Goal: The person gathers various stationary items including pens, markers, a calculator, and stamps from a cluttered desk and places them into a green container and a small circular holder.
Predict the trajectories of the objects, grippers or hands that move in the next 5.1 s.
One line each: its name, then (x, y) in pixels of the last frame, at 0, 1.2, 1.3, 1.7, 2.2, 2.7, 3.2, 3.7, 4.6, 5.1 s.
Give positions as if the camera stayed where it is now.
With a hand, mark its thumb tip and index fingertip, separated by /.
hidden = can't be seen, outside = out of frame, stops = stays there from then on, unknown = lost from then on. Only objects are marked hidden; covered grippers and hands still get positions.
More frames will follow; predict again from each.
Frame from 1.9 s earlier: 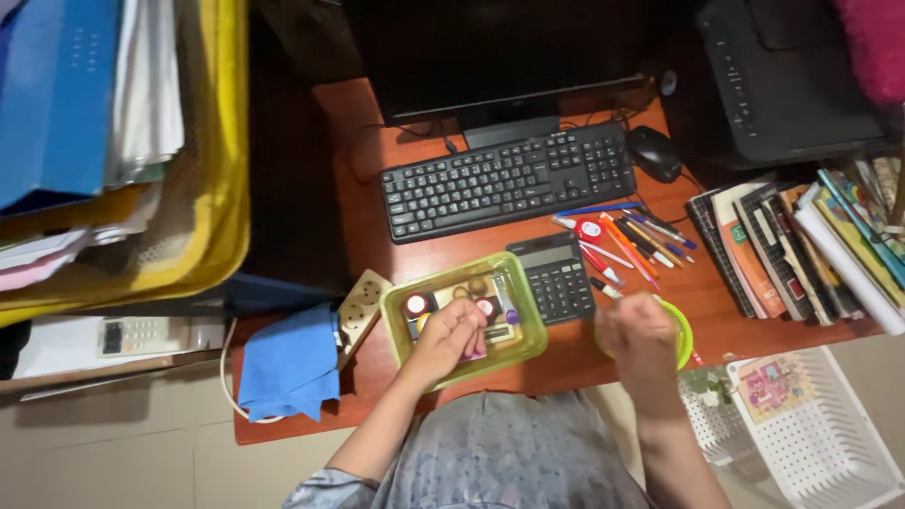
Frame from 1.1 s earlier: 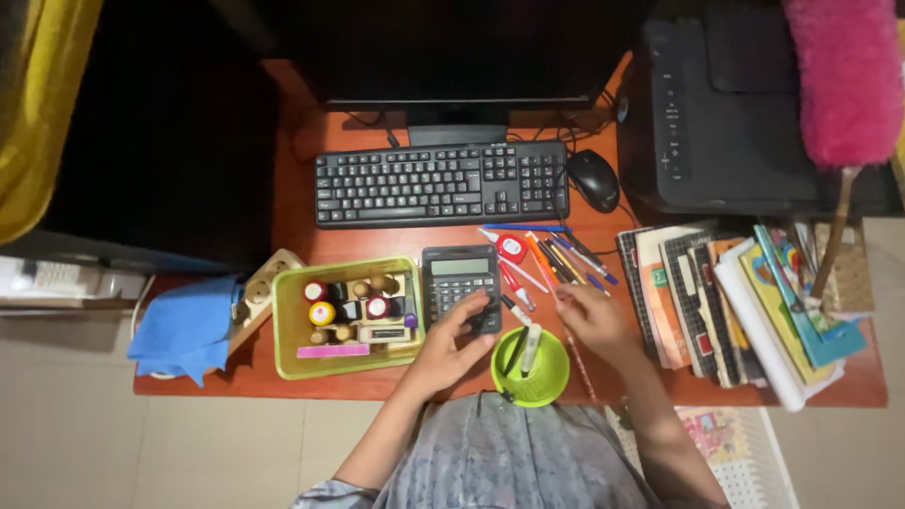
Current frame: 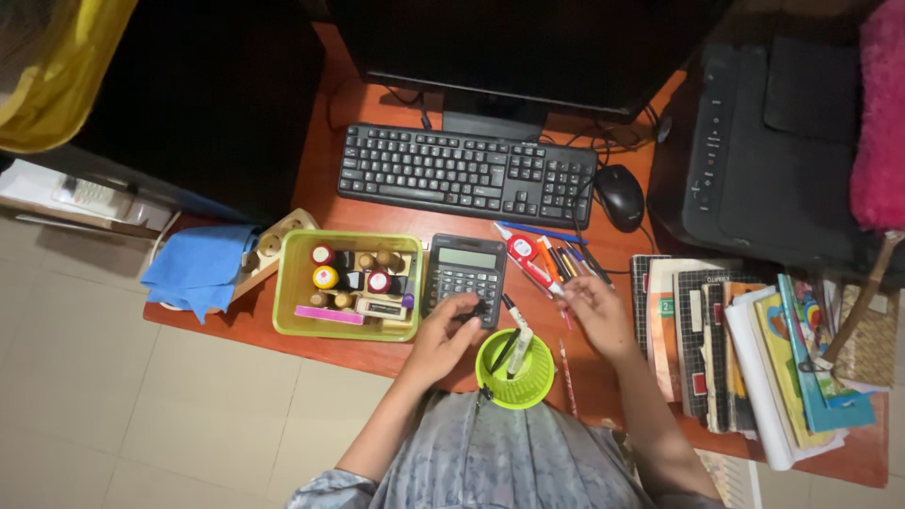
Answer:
small white and red glue tube: (544, 280) hidden hidden (521, 359) stops
thick orange pen: (547, 259) (547, 259) (547, 259) (547, 259) (549, 246) (591, 305) (529, 332) (517, 328) stops
orange pencil: (549, 258) (549, 258) (549, 258) (549, 258) (549, 258) (549, 258) (549, 258) (549, 258) (563, 247) (532, 339)
left hand: (475, 322)/(475, 301) (481, 342)/(479, 337) (480, 341)/(478, 337) (479, 343)/(478, 334) (480, 336)/(481, 327) stops
right hand: (569, 295)/(566, 290) (518, 337)/(522, 331) (520, 329)/(520, 325) (554, 272)/(558, 262) (548, 262)/(559, 263) (604, 305)/(596, 300) (535, 334)/(536, 317) (561, 290)/(562, 285) (564, 281)/(566, 280) (533, 339)/(539, 335)

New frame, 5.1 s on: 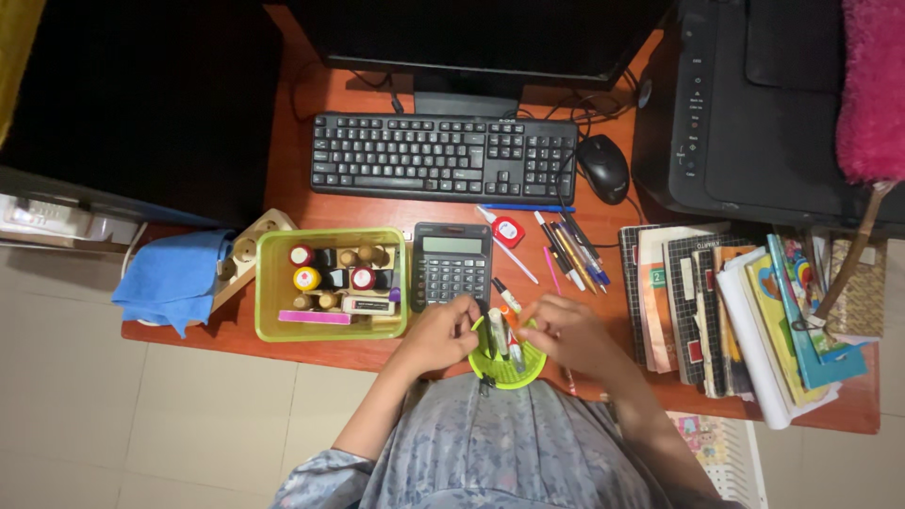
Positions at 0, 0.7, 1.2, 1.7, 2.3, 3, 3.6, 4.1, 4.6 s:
thin pale pink pen: (516, 262) (510, 251) (568, 263) (517, 322) (517, 322) (517, 322) hidden hidden hidden
thin bright pink pen: (552, 270) (552, 270) (552, 270) (552, 270) (552, 270) (566, 288) (538, 300) (522, 327) (517, 326)
right hand: (527, 333)/(533, 328) (528, 265)/(533, 265) (573, 274)/(571, 278) (548, 319)/(545, 305) (564, 278)/(566, 274) (564, 259)/(568, 257) (544, 288)/(543, 289) (527, 314)/(527, 310) (645, 272)/(613, 251)

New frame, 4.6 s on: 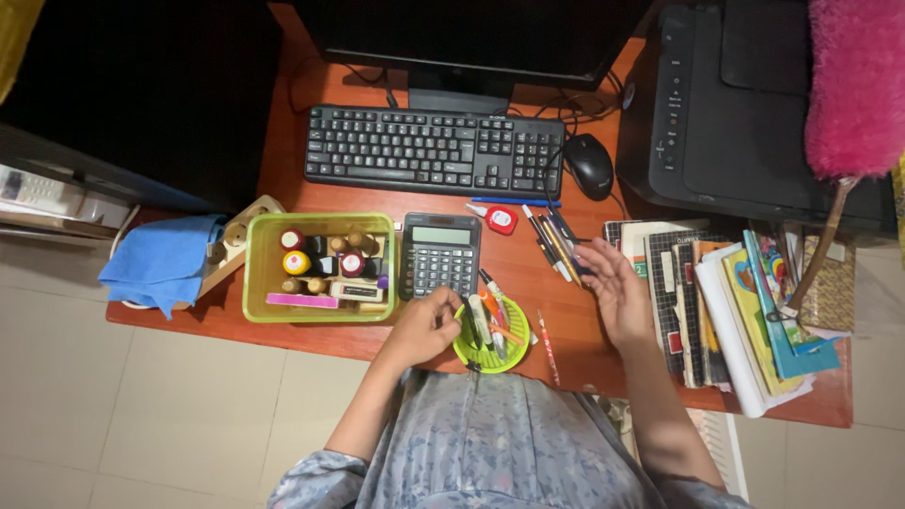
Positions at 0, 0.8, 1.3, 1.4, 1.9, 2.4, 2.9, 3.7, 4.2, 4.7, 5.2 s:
bunch of black and tan pens and pencils: (552, 245) (552, 245) (552, 245) (552, 245) (552, 245) (552, 245) (544, 230) (562, 240) (500, 299) (490, 320) (477, 330)
left hand: (454, 323)/(455, 313) (462, 325)/(461, 313) (461, 324)/(456, 312) (462, 321)/(456, 310) (462, 311)/(457, 304) (460, 310)/(456, 302) (460, 311)/(455, 304) (464, 305)/(458, 290) (482, 308)/(479, 295) (471, 301)/(471, 296) (469, 304)/(463, 295)
right hand: (623, 260)/(594, 241) (600, 284)/(591, 294) (558, 271)/(557, 264) (550, 267)/(554, 262) (539, 280)/(542, 275) (568, 260)/(568, 250) (555, 257)/(567, 243) (560, 272)/(569, 270) (499, 321)/(503, 302) (493, 324)/(491, 304) (569, 252)/(569, 243)

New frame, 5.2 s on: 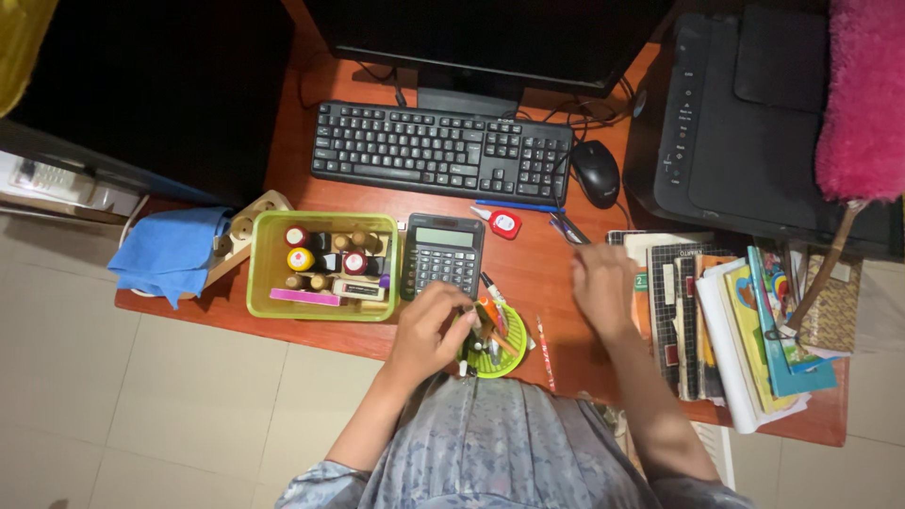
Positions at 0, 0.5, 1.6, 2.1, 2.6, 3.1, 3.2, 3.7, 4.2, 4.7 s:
round lime green pen holder: (491, 341) (490, 339) (490, 338) (492, 340) (491, 339) (493, 327) (491, 327) (500, 328) (504, 320) (509, 306)
red and white patterned pencil: (544, 353) (544, 353) (544, 353) (566, 319) (583, 306) (517, 303) (506, 307) (521, 288) stops
left hand: (471, 314)/(465, 304) (469, 306)/(465, 297) (472, 321)/(466, 306) (488, 349)/(479, 297) (481, 311)/(472, 301) (476, 299)/(468, 289) (474, 300)/(466, 290) (483, 317)/(470, 297) (479, 315)/(470, 297) (487, 300)/(474, 281)
right hand: (575, 260)/(575, 251) (582, 255)/(587, 256) (543, 340)/(555, 333) (568, 308)/(567, 304) (582, 300)/(573, 281) (507, 319)/(505, 306) (500, 322)/(495, 306) (540, 297)/(539, 292) (580, 256)/(583, 254) (574, 265)/(578, 260)

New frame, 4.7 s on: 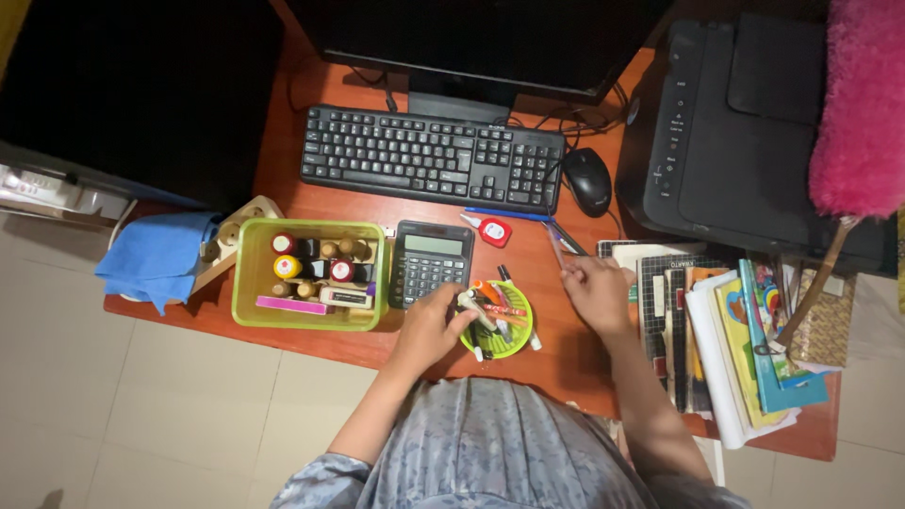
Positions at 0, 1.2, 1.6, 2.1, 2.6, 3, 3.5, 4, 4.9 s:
clear pen with reddish barrel: (559, 250) (498, 311) stops
white pen with blue cap: (564, 236) (564, 236) (567, 234) (554, 242) (507, 249) (473, 264) (500, 276) (509, 281) (435, 250)
left hand: (476, 312)/(464, 292) (465, 308)/(463, 292) (466, 306)/(463, 295) (463, 298)/(458, 290) (502, 275)/(507, 252) (494, 279)/(495, 266) (498, 285)/(499, 268) (480, 267)/(499, 268) (466, 259)/(467, 239)
right hand: (566, 274)/(570, 269) (580, 269)/(586, 264) (587, 260)/(587, 259) (567, 268)/(571, 263) (531, 281)/(523, 272) (535, 291)/(527, 280) (555, 272)/(550, 260) (559, 255)/(555, 239) (518, 287)/(520, 281)

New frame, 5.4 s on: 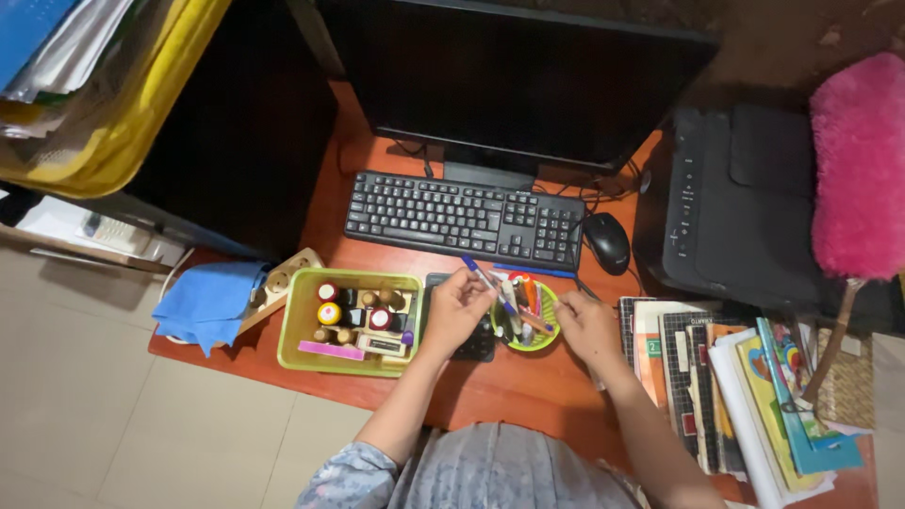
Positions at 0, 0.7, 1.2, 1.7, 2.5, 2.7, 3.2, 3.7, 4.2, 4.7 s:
round lime green pen holder: (527, 315) (505, 311) stops
thin black pen: (587, 290) (587, 290) (587, 290) (587, 296) (492, 276) (486, 275) hidden hidden hidden hidden
solid blue pen: (534, 270) (534, 270) (534, 270) (534, 270) (534, 270) (522, 264) (524, 274) (560, 246) (526, 268) (555, 281)
white marker with black cap: (594, 372) (597, 339) stops
left hand: (494, 294)/(493, 283) (481, 292)/(478, 281) (472, 284)/(463, 257) (472, 285)/(471, 272) (493, 285)/(493, 273) (488, 284)/(487, 272) (485, 288)/(481, 279) (489, 282)/(489, 272) (499, 267)/(488, 231) (504, 297)/(508, 286)
right hand: (558, 305)/(558, 304) (537, 310)/(530, 309) (611, 305)/(613, 309) (607, 313)/(608, 314) (548, 281)/(544, 273) (556, 282)/(550, 274) (556, 283)/(553, 280) (578, 275)/(575, 269) (567, 296)/(556, 288) (589, 275)/(590, 260)

